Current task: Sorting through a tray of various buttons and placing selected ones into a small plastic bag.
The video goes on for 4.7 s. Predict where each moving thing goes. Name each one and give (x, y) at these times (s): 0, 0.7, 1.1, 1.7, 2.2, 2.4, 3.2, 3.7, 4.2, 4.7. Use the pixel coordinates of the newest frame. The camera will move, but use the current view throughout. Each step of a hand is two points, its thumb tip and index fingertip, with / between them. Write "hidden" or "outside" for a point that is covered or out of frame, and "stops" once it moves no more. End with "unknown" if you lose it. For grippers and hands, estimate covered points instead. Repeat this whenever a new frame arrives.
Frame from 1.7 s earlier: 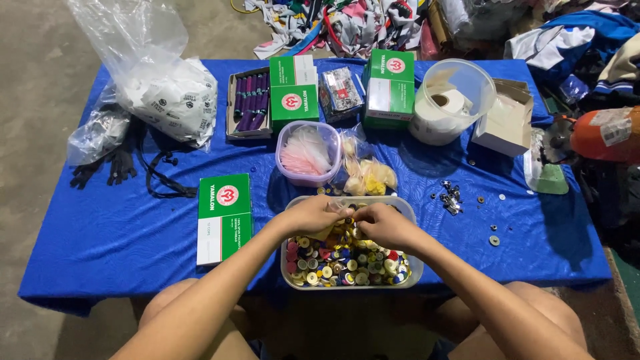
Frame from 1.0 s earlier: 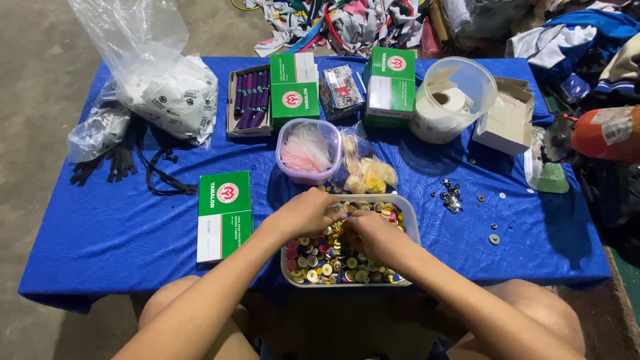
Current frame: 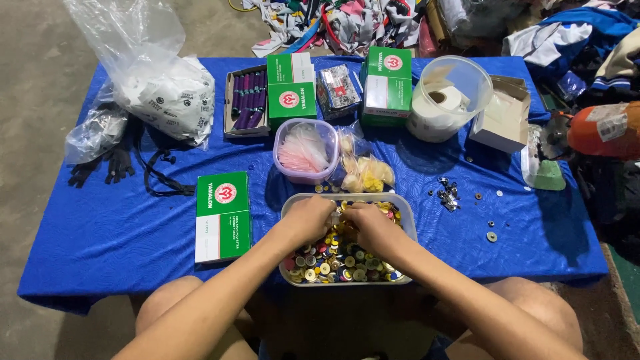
small clear plastic bag: (335, 215) (336, 216) (336, 218) (337, 221) (334, 206) (334, 205) (328, 194) (339, 200) (332, 192) (335, 204)
left hand: (330, 224)/(329, 215) (331, 226)/(333, 217) (329, 233)/(330, 221) (327, 233)/(328, 221) (332, 212)/(333, 211) (333, 211)/(334, 209) (340, 204)/(340, 196) (347, 208)/(351, 201) (343, 203)/(343, 191) (341, 217)/(338, 208)
right hand: (347, 231)/(343, 224) (346, 226)/(345, 222) (347, 224)/(343, 221) (345, 230)/(339, 230) (343, 212)/(339, 216) (343, 211)/(339, 212) (349, 202)/(349, 209) (353, 213)/(339, 204) (359, 209)/(340, 198) (365, 203)/(347, 190)

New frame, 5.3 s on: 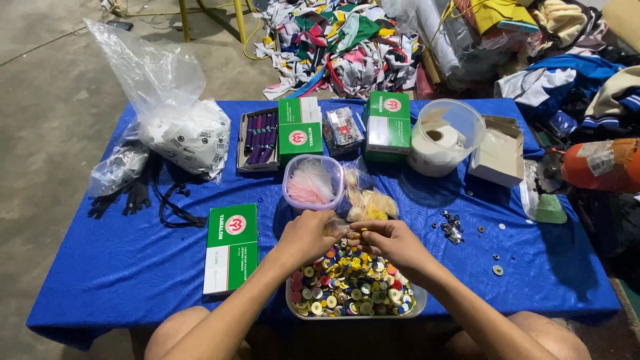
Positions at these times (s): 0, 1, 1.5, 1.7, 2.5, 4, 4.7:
small clear plastic bag: (337, 229) (345, 236) (347, 233) (347, 233) (319, 202) (343, 211) (345, 221)
left hand: (340, 235)/(336, 226) (348, 248)/(347, 238) (355, 242)/(354, 239) (353, 245)/(351, 233) (345, 197)/(333, 204) (366, 218)/(366, 207) (363, 227)/(367, 222)
right hand: (363, 235)/(350, 226) (359, 232)/(348, 217) (362, 231)/(351, 209) (364, 230)/(350, 214) (365, 260)/(357, 258) (370, 217)/(367, 212) (365, 223)/(362, 215)

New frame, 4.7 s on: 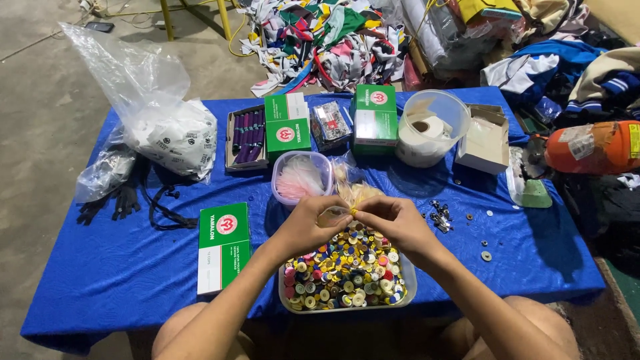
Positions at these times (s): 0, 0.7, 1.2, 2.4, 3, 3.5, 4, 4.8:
small clear plastic bag: (333, 215) (335, 224) (340, 228) (326, 245) (353, 267) (358, 273) (352, 262) (343, 250)
left hand: (351, 221)/(355, 215) (351, 232)/(351, 228) (352, 242)/(353, 224) (327, 255)/(329, 247) (355, 274)/(363, 266) (359, 279)/(357, 273) (347, 270)/(344, 268) (346, 262)/(343, 258)
right hand: (352, 216)/(350, 209) (358, 213)/(352, 205) (346, 226)/(340, 215) (355, 264)/(352, 261) (378, 262)/(379, 262) (383, 271)/(376, 274) (369, 275)/(372, 276) (356, 264)/(361, 263)

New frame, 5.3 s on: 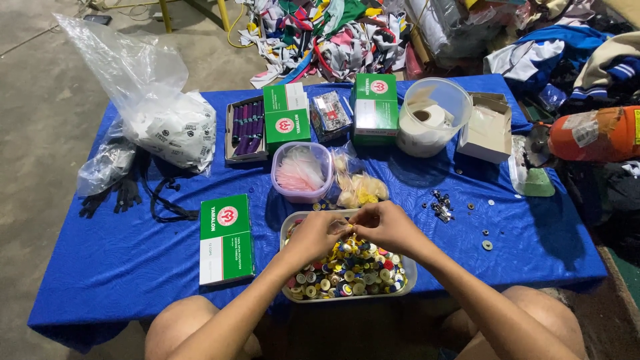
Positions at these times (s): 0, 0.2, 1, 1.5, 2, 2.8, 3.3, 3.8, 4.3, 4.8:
small clear plastic bag: (340, 227) (338, 224) (353, 261) (351, 257) (351, 255) (341, 226) (344, 226) (344, 229) (337, 222) hidden
left hand: (348, 232)/(349, 230) (347, 227)/(347, 224) (352, 272)/(350, 264) (347, 268)/(344, 257) (351, 268)/(344, 256) (349, 231)/(348, 225) (352, 235)/(353, 226) (354, 233)/(358, 225) (345, 218)/(338, 228) (339, 264)/(326, 253)
right hand: (352, 231)/(349, 226) (352, 226)/(348, 223) (370, 260)/(371, 264) (364, 265)/(367, 266) (363, 267)/(362, 265) (359, 229)/(354, 226) (349, 226)/(338, 215) (347, 227)/(336, 219) (366, 240)/(366, 235) (351, 262)/(351, 259)

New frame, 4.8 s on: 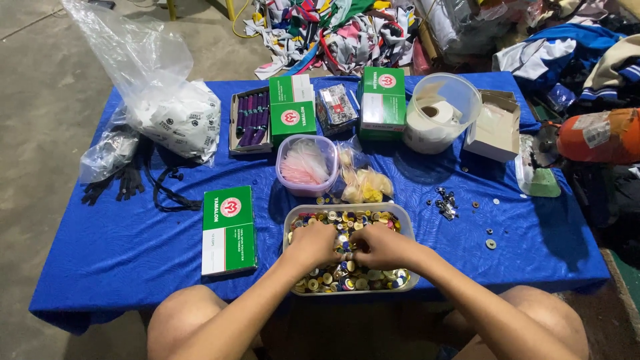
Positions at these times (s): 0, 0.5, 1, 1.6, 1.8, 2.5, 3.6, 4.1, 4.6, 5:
left hand: (342, 258)/(329, 246) (336, 245)/(329, 239) (339, 239)/(338, 232) (321, 236)/(319, 227) (325, 249)/(320, 236) (346, 258)/(338, 246) (324, 231)/(318, 226) (341, 231)/(332, 224) (341, 230)/(342, 227) (340, 224)/(340, 221)
right hand: (355, 256)/(354, 253) (346, 257)/(351, 239) (358, 235)/(356, 231) (362, 252)/(364, 252) (367, 247)/(364, 246) (361, 260)/(361, 255) (356, 238)/(351, 231) (351, 231)/(346, 222) (351, 229)/(350, 227) (356, 227)/(354, 222)

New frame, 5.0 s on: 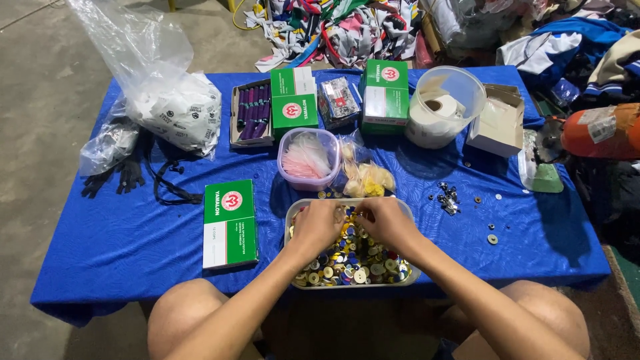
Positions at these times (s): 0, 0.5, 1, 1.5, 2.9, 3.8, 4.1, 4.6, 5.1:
left hand: (343, 218)/(343, 216) (346, 217)/(347, 213) (344, 208)/(347, 204) (345, 224)/(352, 200) (344, 222)/(331, 229) (319, 225)/(319, 221) (319, 226)/(320, 219) (322, 222)/(319, 213) (319, 226)/(317, 220)
right hand: (359, 222)/(357, 217) (353, 218)/(353, 214) (354, 208)/(350, 206) (343, 215)/(338, 210) (358, 225)/(348, 220) (358, 232)/(353, 230) (357, 232)/(355, 231) (345, 244)/(341, 240) (346, 237)/(346, 232)

